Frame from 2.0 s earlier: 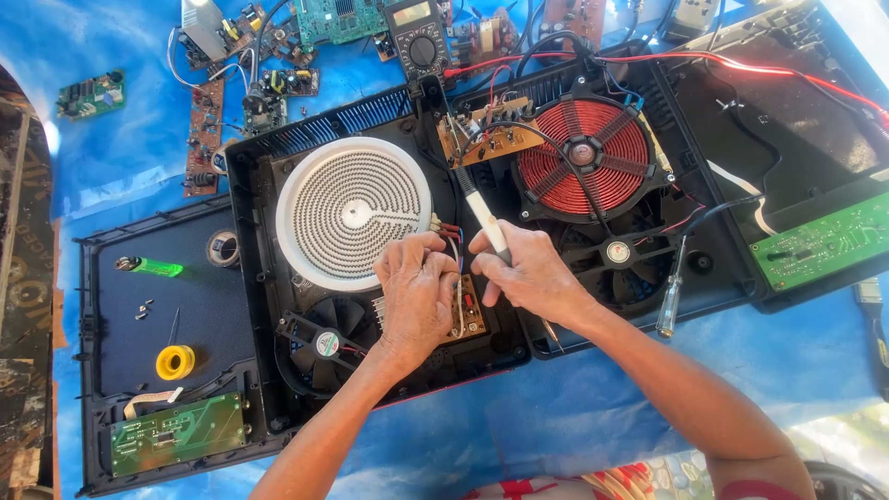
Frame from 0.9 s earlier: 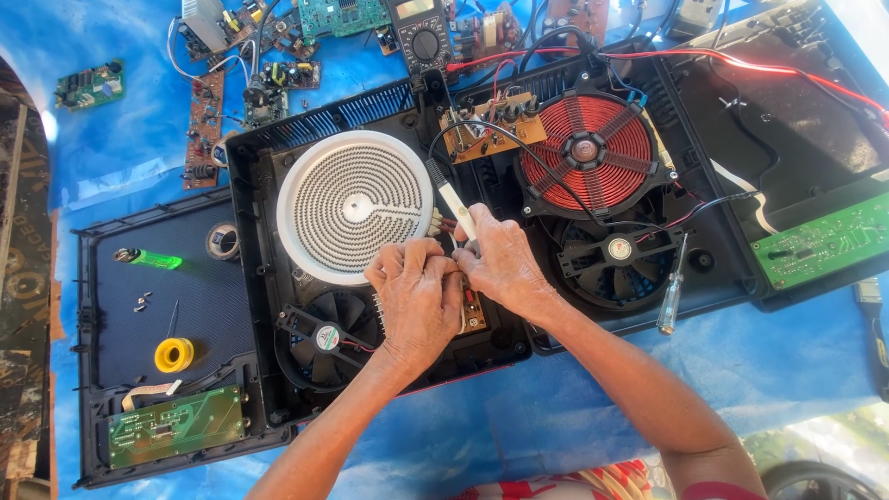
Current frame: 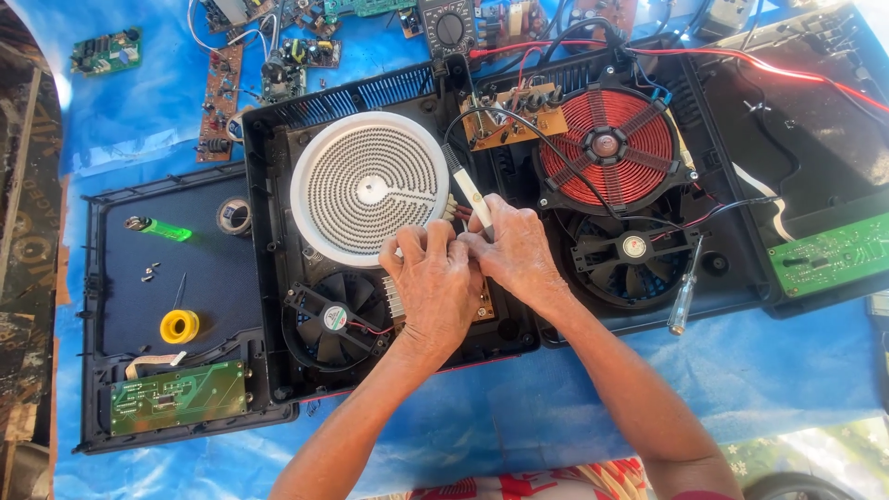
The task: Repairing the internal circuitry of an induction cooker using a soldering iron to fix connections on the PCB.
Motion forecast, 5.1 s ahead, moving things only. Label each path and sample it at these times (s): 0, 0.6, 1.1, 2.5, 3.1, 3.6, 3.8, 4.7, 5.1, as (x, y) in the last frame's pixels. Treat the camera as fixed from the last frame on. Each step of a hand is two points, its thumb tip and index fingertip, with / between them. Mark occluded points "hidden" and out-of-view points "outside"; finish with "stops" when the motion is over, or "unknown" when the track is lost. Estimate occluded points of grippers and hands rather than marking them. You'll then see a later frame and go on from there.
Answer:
white and grey soldering iron: (479, 208) (470, 209) (473, 202) (650, 219) (601, 239) (564, 279) (552, 280) (558, 263) (569, 264)
left hand: (469, 255)/(459, 264) (462, 252)/(460, 251) (468, 256)/(462, 258) (471, 248)/(470, 252) (454, 223)/(468, 202) stops
right hand: (464, 239)/(471, 231) (468, 241)/(469, 224) (468, 239)/(464, 216) (605, 221)/(587, 204) (554, 229)/(562, 217) (523, 275)/(526, 259) (520, 269)/(522, 259) (534, 257)/(522, 240) (537, 254)/(532, 242)

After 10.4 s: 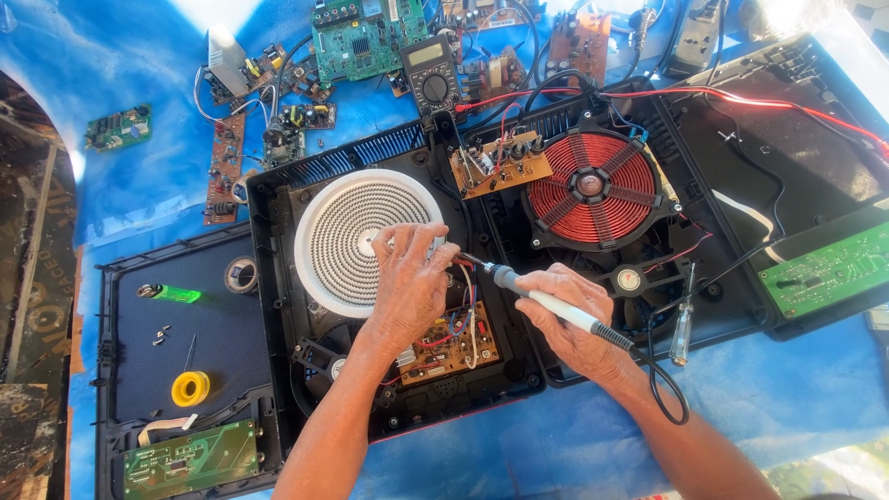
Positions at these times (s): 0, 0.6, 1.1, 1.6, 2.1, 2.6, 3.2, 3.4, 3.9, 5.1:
white and grey soldering iron: (554, 306) (560, 302) (570, 297) (580, 295) (575, 297) (573, 292) (582, 288) (581, 287) (563, 294) (552, 310)
left hand: (437, 264)/(453, 252) (439, 266)/(456, 254) (443, 268)/(457, 254) (452, 290)/(466, 266) (481, 324)/(459, 314) (473, 306)/(458, 305) (466, 309)/(455, 306) (471, 303)/(456, 303) (464, 302)/(454, 305) (463, 307)/(454, 304)
right hand: (521, 297)/(520, 285) (527, 294)/(525, 282) (537, 285)/(536, 281) (556, 285)/(546, 284) (550, 291)/(540, 294) (550, 285)/(536, 288) (558, 278)/(543, 282) (556, 277)/(542, 281) (534, 286)/(527, 284) (509, 288)/(529, 302)

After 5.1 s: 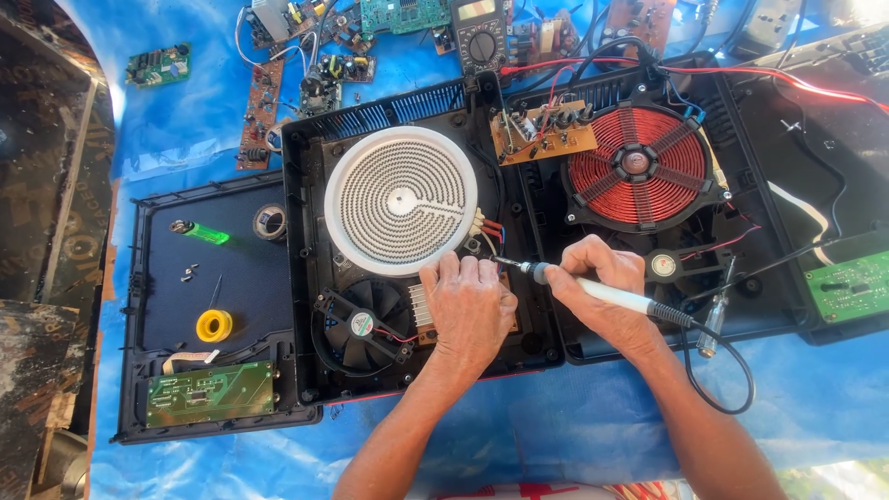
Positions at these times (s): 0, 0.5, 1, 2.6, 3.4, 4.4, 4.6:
white and grey soldering iron: (594, 289) (600, 289) (603, 296) (617, 303) (617, 264) (623, 262) (615, 264)
left hand: (497, 276)/(488, 273) (494, 281)/(490, 274) (492, 286)/(490, 276) (762, 498)/(763, 472) (474, 300)/(472, 293) (504, 292)/(493, 285) (504, 292)/(492, 288)
right hand: (550, 261)/(571, 278) (554, 260)/(575, 278) (560, 266)/(577, 284) (569, 273)/(587, 291) (571, 269)/(563, 254) (583, 261)/(569, 256) (578, 264)/(564, 259)

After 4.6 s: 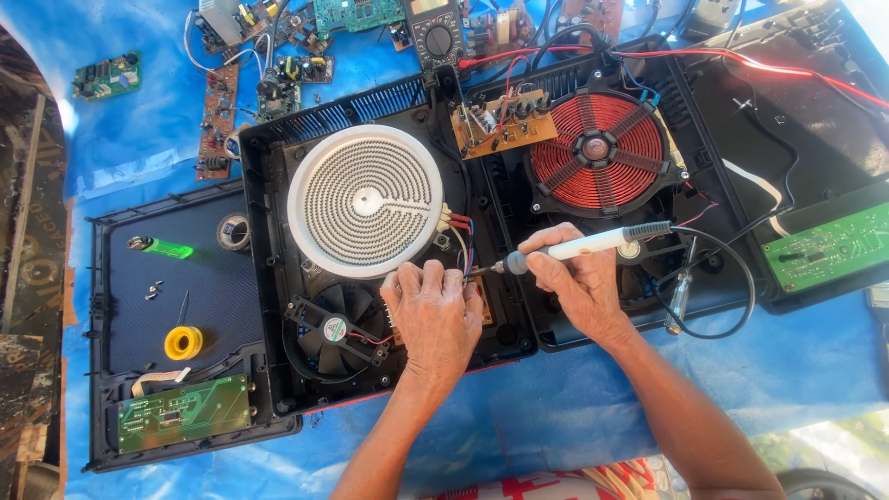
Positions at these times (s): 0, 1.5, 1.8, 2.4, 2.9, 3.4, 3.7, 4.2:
white and grey soldering iron: (569, 249) (641, 240) (575, 223) (453, 231) (454, 225) (454, 227) (454, 227) (462, 231)
left hand: (468, 285)/(455, 281) (459, 282)/(450, 280) (455, 281)/(449, 279) (458, 283)/(447, 281) (457, 281)/(445, 275) (452, 284)/(445, 278) (449, 285)/(445, 281) (457, 287)/(450, 277)
right hand: (534, 252)/(521, 247) (591, 229)/(565, 235) (542, 228)/(538, 262) (451, 258)/(459, 228) (452, 259)/(449, 235) (452, 260)/(448, 237) (451, 260)/(448, 239) (450, 252)/(457, 243)

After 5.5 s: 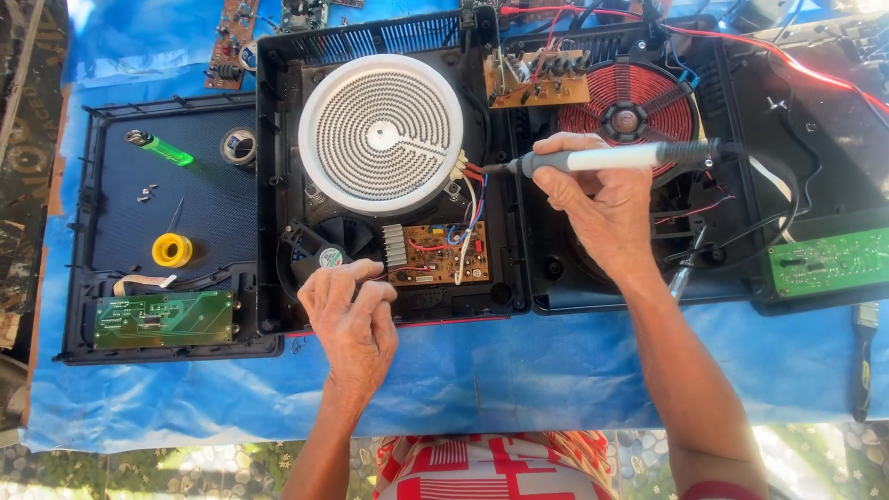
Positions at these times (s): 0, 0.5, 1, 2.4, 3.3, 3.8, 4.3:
white and grey soldering iron: (597, 160) (554, 156) (547, 155) (550, 180) (592, 168) (489, 256) (484, 264)
left hand: (378, 282)/(398, 287) (361, 284)/(374, 291) (335, 289)/(362, 296) (344, 266)/(354, 262) (368, 269)/(367, 253) (412, 268)/(411, 269) (410, 275)/(410, 280)
right hand: (534, 172)/(537, 153) (512, 157)/(512, 141) (503, 157)/(505, 142) (498, 174)/(503, 162) (533, 169)/(528, 164) (445, 255)/(449, 246) (442, 263)/(444, 248)

